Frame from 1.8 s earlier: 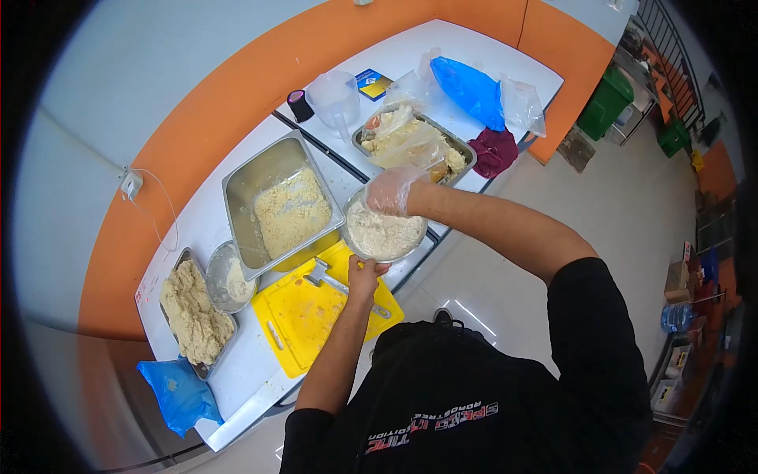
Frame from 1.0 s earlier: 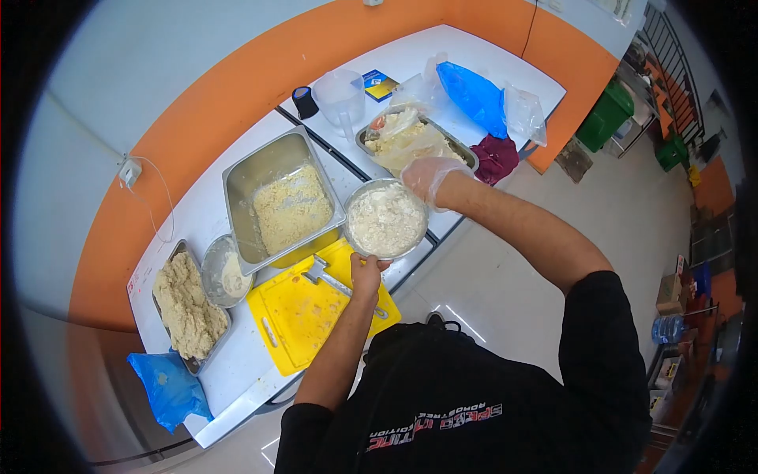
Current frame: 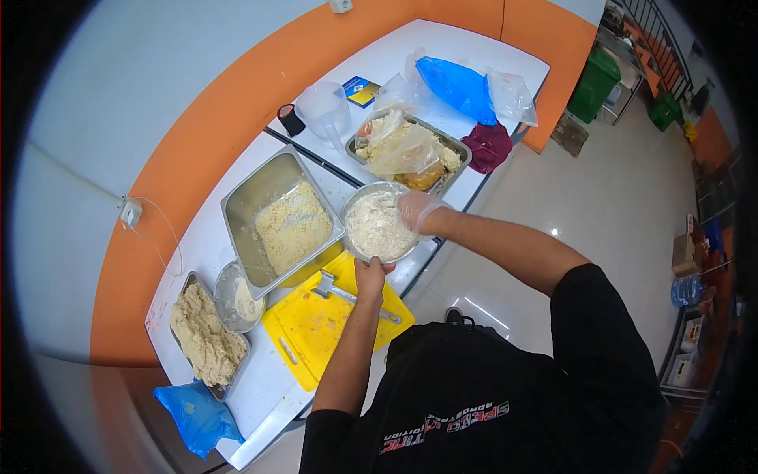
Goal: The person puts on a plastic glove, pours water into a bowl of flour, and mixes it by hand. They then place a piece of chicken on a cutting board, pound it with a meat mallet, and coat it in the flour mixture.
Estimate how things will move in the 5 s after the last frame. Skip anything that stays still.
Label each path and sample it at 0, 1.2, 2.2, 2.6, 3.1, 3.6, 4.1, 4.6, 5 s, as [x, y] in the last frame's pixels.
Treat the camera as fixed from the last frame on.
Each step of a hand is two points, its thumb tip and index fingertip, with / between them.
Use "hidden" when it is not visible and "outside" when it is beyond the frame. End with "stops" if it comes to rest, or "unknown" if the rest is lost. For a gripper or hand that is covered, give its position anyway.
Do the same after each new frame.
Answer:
metal spoon: [394, 218] [395, 231] [409, 218] [402, 224] [384, 216] [375, 213] [381, 204] [386, 196] [390, 190]
right hand: [406, 213]/[409, 211] [418, 235]/[417, 234] [427, 215]/[428, 214] [425, 215]/[425, 211] [409, 208]/[409, 205] [391, 211]/[395, 212] [369, 209]/[373, 208] [374, 207]/[373, 205] [411, 183]/[408, 180]

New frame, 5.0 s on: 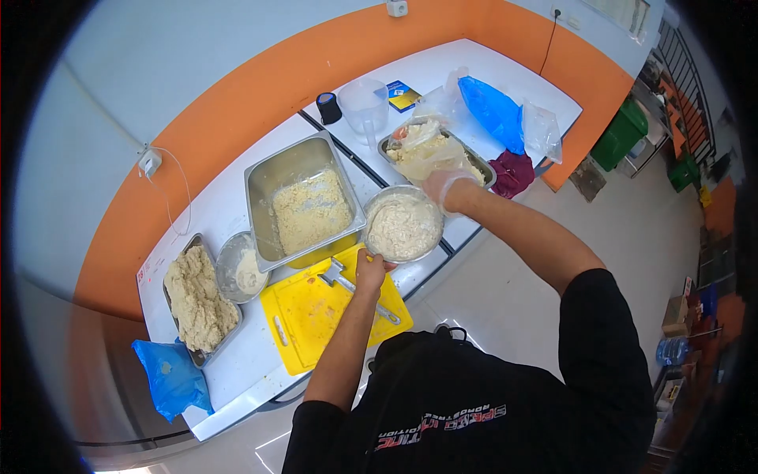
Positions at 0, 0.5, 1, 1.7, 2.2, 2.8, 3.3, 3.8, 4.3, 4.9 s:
metal spoon: [418, 193] [424, 224] [424, 203] [419, 217] [403, 226] [427, 211] [410, 202] [437, 221] [410, 206] [400, 216]
right hand: [439, 191]/[437, 188] [447, 216]/[447, 215] [449, 207]/[448, 208] [440, 210]/[441, 213] [427, 224]/[428, 227] [456, 212]/[455, 213] [429, 196]/[430, 198] [459, 211]/[457, 210] [429, 201]/[431, 201] [419, 216]/[420, 217]

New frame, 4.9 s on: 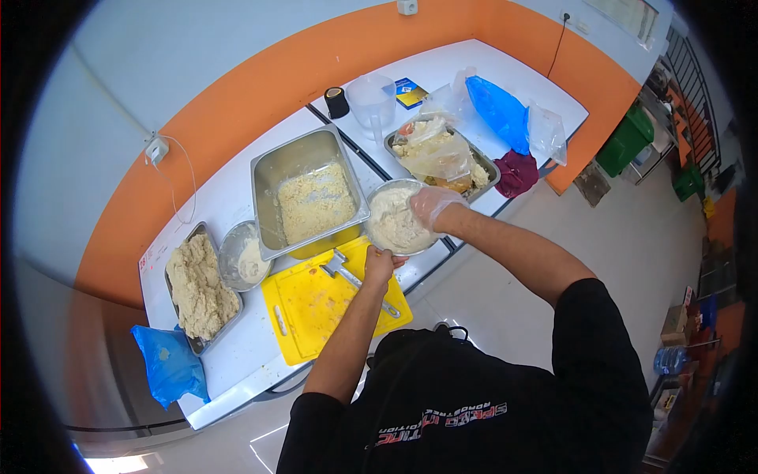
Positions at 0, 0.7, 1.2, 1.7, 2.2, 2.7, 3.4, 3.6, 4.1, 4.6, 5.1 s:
metal spoon: [404, 210] [430, 197] [432, 215] [417, 201] [441, 214] [424, 199] [424, 204] [424, 218] [413, 216] [431, 223] [419, 201]
right hand: [423, 209]/[423, 211] [455, 197]/[453, 197] [455, 204]/[456, 206] [436, 202]/[435, 204] [465, 202]/[465, 205] [450, 198]/[449, 201] [447, 202]/[448, 203] [456, 206]/[459, 209] [434, 213]/[436, 213] [450, 218]/[451, 219] [440, 200]/[441, 201]

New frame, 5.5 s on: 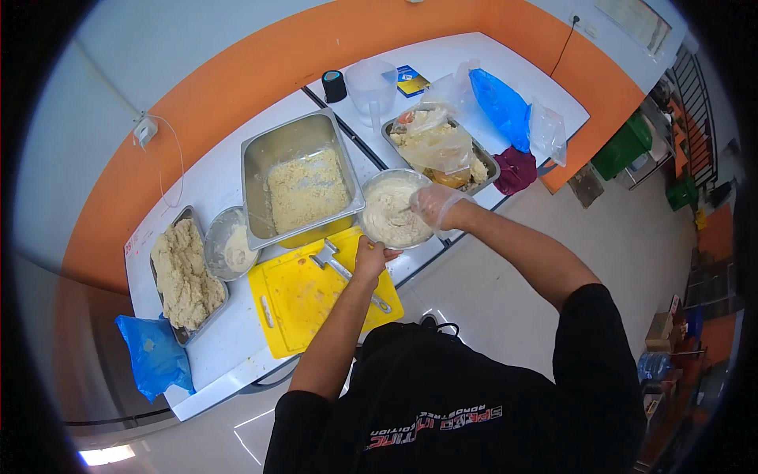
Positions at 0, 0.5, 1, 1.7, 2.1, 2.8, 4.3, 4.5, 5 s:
metal spoon: [404, 210] [422, 222] [429, 209] [402, 189] [416, 220] [416, 225] [409, 220] [403, 196] [412, 223]
right hand: [422, 209]/[426, 209] [443, 215]/[444, 217] [452, 207]/[453, 211] [421, 189]/[424, 190] [437, 212]/[438, 213] [444, 216]/[444, 216] [429, 215]/[430, 216] [423, 198]/[424, 197] [431, 221]/[433, 224]

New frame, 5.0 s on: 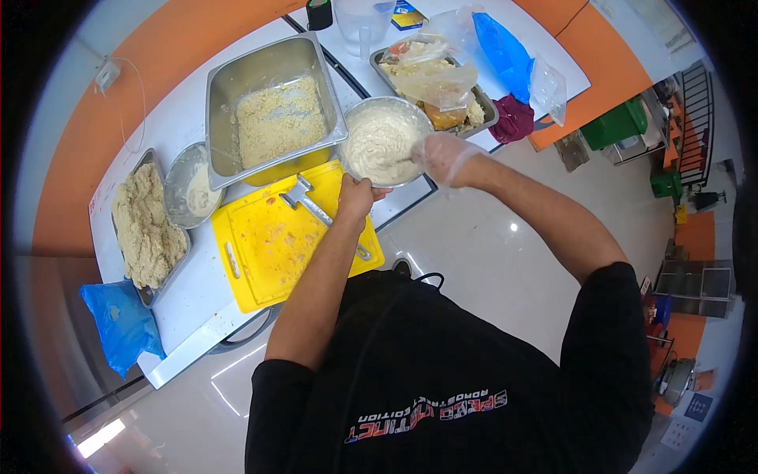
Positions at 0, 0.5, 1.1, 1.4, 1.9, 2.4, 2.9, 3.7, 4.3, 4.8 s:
metal spoon: [402, 160] [432, 149] [396, 119] [411, 140] [417, 149] [402, 144] [396, 131] [386, 112] [423, 122] [425, 155]
left hand: [368, 173]/[367, 166] [367, 174]/[363, 167] [368, 174]/[367, 168] [367, 174]/[366, 168] [369, 175]/[366, 165] [361, 171]/[356, 164] [356, 168]/[353, 161] [349, 164]/[345, 162] stops
right hand: [425, 159]/[426, 163] [453, 147]/[456, 151] [423, 118]/[424, 119] [427, 132]/[432, 137] [439, 156]/[440, 157] [424, 148]/[423, 150] [430, 151]/[430, 154] [411, 115]/[412, 118] [449, 127]/[451, 129] [454, 150]/[454, 152]

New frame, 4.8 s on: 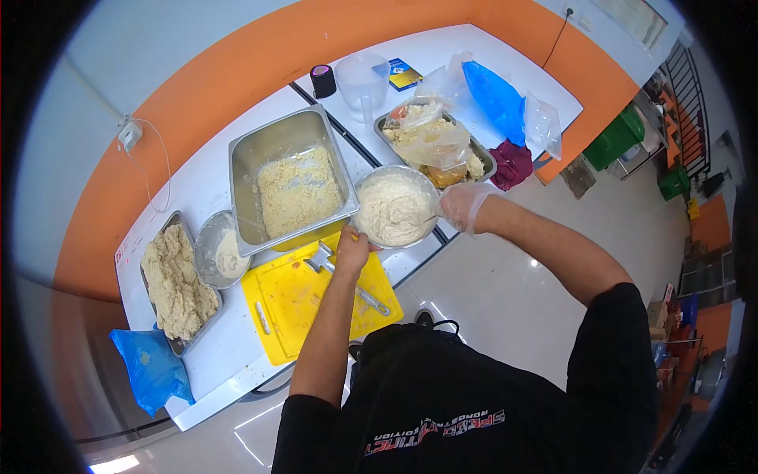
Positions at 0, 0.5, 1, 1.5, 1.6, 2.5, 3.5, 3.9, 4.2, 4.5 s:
metal spoon: [430, 218] [413, 208] [398, 198] [396, 198] [397, 190] [411, 220] [421, 218] stops
clear plastic measuring jug: [362, 82] [362, 82] [362, 82] [362, 82] [362, 82] [362, 82] [363, 80] [357, 66] [347, 52] [336, 152]
left hand: [363, 232]/[360, 229] [366, 230]/[362, 227] [366, 231]/[363, 225] [368, 231]/[364, 227] [366, 231]/[363, 228] [346, 219]/[341, 220] [364, 90]/[364, 96] [341, 65]/[347, 69] [297, 39]/[305, 50] [256, 117]/[263, 134]
right hand: [454, 211]/[455, 212] [403, 201]/[405, 204] [416, 200]/[416, 201] [418, 197]/[418, 198] [424, 188]/[427, 188] [440, 214]/[436, 211] [437, 226]/[436, 230] [435, 223]/[432, 228] [438, 218]/[437, 224] unknown

